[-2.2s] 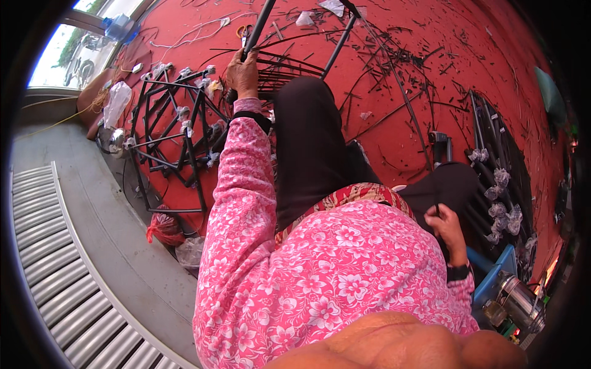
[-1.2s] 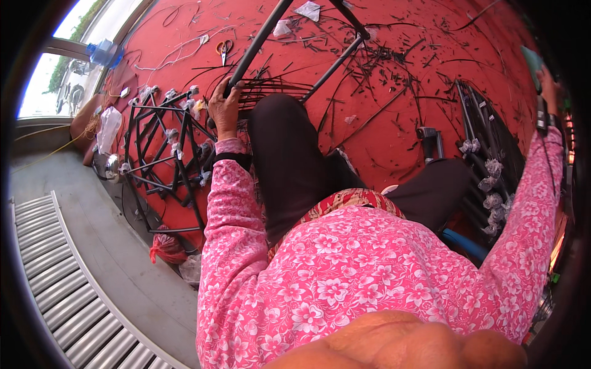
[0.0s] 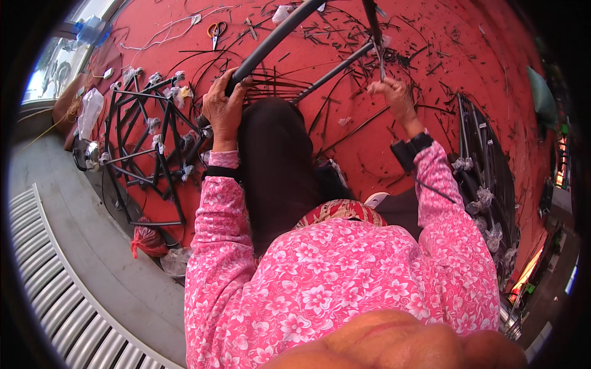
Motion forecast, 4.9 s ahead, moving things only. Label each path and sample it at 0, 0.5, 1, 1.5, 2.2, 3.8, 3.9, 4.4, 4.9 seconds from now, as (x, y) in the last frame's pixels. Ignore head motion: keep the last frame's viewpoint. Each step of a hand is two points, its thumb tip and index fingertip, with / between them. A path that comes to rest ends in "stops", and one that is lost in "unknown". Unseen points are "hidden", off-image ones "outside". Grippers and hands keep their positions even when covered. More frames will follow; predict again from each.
black metal frame, partly woven: (295, 60) (264, 53) (285, 55) (349, 83) (358, 115) (368, 131) stops
long black rattan strip: (381, 66) (399, 199) (392, 149) (338, 105) (351, 135) (370, 106) (374, 103) (450, 105) (356, 88)
left hand: (246, 80)/(236, 72) (226, 49)/(214, 51) (256, 47)/(242, 44) (322, 78)/(308, 60) (348, 112)/(339, 99) (356, 139)/(357, 124) stops
right hand: (377, 84)/(373, 89) (408, 269)/(405, 267) (411, 273)/(409, 270) (523, 130)/(535, 126) (351, 115)/(347, 106) (350, 93)/(347, 100) (360, 90)/(352, 95) (490, 116)/(491, 104) unknown

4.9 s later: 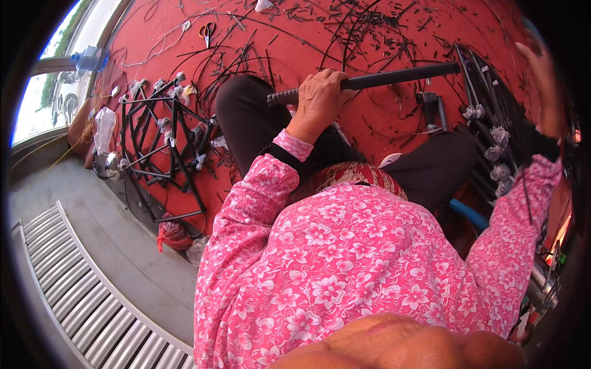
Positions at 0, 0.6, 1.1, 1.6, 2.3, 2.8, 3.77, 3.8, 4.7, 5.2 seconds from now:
black metal frame, partly woven: (365, 82) (363, 82) (362, 86) (359, 85) (362, 80) (361, 82) (358, 67) (359, 66) (288, 38) (258, 32)
long black rattan strip: (337, 42) (333, 42) (363, 99) (342, 61) (347, 87) (360, 71) (336, 40) (336, 38) (414, 64) outside
left hand: (352, 93)/(345, 76) (351, 93)/(342, 78) (351, 97)/(348, 81) (356, 95)/(348, 78) (355, 92)/(345, 80) (353, 95)/(346, 77) (352, 65)/(349, 58) (352, 64)/(348, 58) outside outside/(164, 17)

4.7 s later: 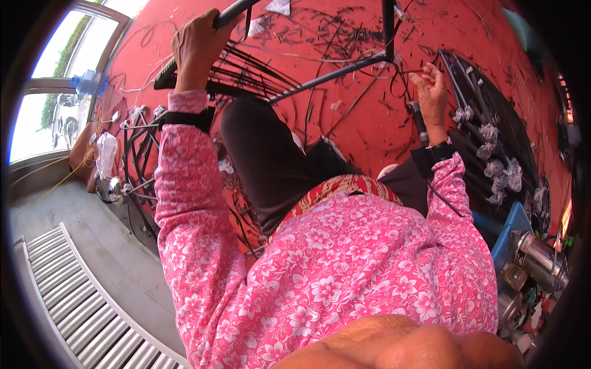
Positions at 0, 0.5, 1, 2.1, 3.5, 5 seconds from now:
black metal frame, partly woven: (282, 63) (256, 59) (209, 80) (279, 22) (250, 59) (219, 32)
long black rattan strip: (399, 76) outside (388, 67) (344, 6) (319, 19) (264, 79)
left hand: (242, 18)/(215, 27) (196, 28)/(170, 44) (143, 60)/(137, 70) (176, 31)/(183, 55) (132, 76)/(142, 98) (135, 41)/(144, 56)
right hand: (411, 73)/(426, 65) (384, 34)/(386, 22) (478, 90)/(471, 87) (245, 164)/(226, 103) outside (322, 152)/(327, 147)

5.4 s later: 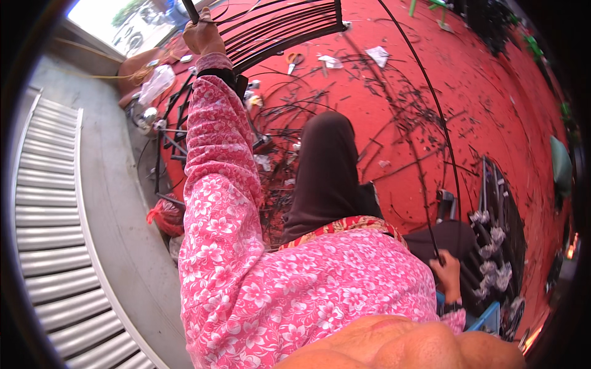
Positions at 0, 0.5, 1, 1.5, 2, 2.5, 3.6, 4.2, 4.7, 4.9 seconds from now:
black metal frame, partly woven: (272, 23) (232, 25) (275, 42) (292, 72) (219, 81) (232, 81) (217, 85) (323, 61) (267, 75) (235, 79)
long black rattan strip: (420, 171) (396, 122) outside (407, 49) (426, 143) (434, 109) (461, 148) (338, 37) (445, 192) (400, 119)
left hand: (206, 7)/(208, 20) (169, 14)/(167, 28) (193, 13)/(192, 33) (205, 41)/(202, 58) (178, 62)/(171, 76) (176, 51)/(168, 64) (189, 56)/(176, 66) (304, 35)/(290, 37) (232, 46)/(222, 51) (204, 50)/(194, 56)
right hand: (435, 261)/(439, 253) (475, 225)/(478, 219) (409, 26)/(427, 8) (457, 93)/(453, 78) (514, 250)/(516, 250) (471, 104)/(471, 104) (562, 152)/(559, 154) (318, 69)/(323, 53) (461, 243)/(464, 242) (514, 253)/(517, 248)

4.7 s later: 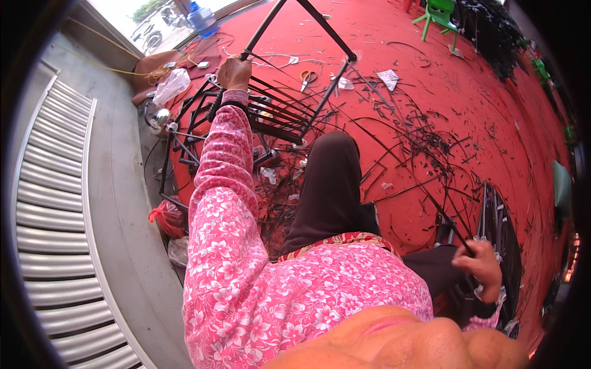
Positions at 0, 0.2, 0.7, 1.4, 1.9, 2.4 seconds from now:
black metal frame, partly woven: (282, 90) (251, 91) (235, 105) (321, 86) (376, 99) (368, 105)
long black rattan strip: (443, 212) (405, 142) (419, 186) (396, 55) (398, 82) (400, 128)
left hand: (251, 58)/(241, 62) (225, 59)/(214, 64) (206, 83)/(198, 87) (323, 57)/(312, 52) (384, 79)/(376, 70) (366, 59)/(357, 52)
right hand: (457, 262)/(460, 261) (510, 273)/(513, 269) (546, 275)/(546, 279) (379, 118)/(396, 96) (380, 110)/(391, 98) (402, 180)/(409, 179)

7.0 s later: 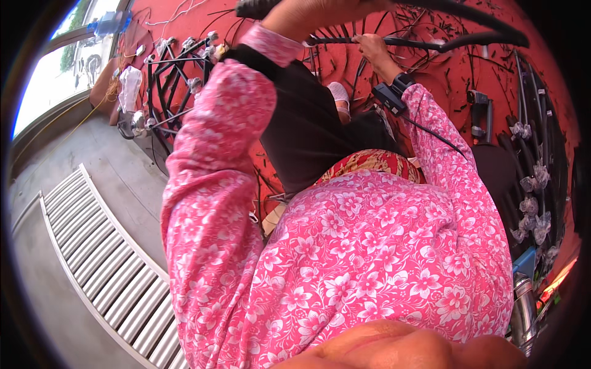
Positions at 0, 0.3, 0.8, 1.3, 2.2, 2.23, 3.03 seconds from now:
black metal frame, partly woven: (388, 23) (375, 33) (389, 43) (393, 47) (397, 62) (395, 57) (395, 51)
long black rattan strip: (360, 65) (360, 63) (389, 51) (382, 30) (392, 12) (388, 12) (390, 62)
left hand: (389, 8)/outside (364, 1)/outside (374, 5)/outside outside (374, 57)/(376, 42) (371, 55)/(373, 40) (383, 54)/(378, 42)
right hand: (354, 43)/(349, 42) (366, 70)/(363, 73) (386, 63)/(385, 70) (379, 9)/(380, 9) (371, 37)/(370, 30) (367, 33)/(369, 24) (381, 62)/(385, 56)

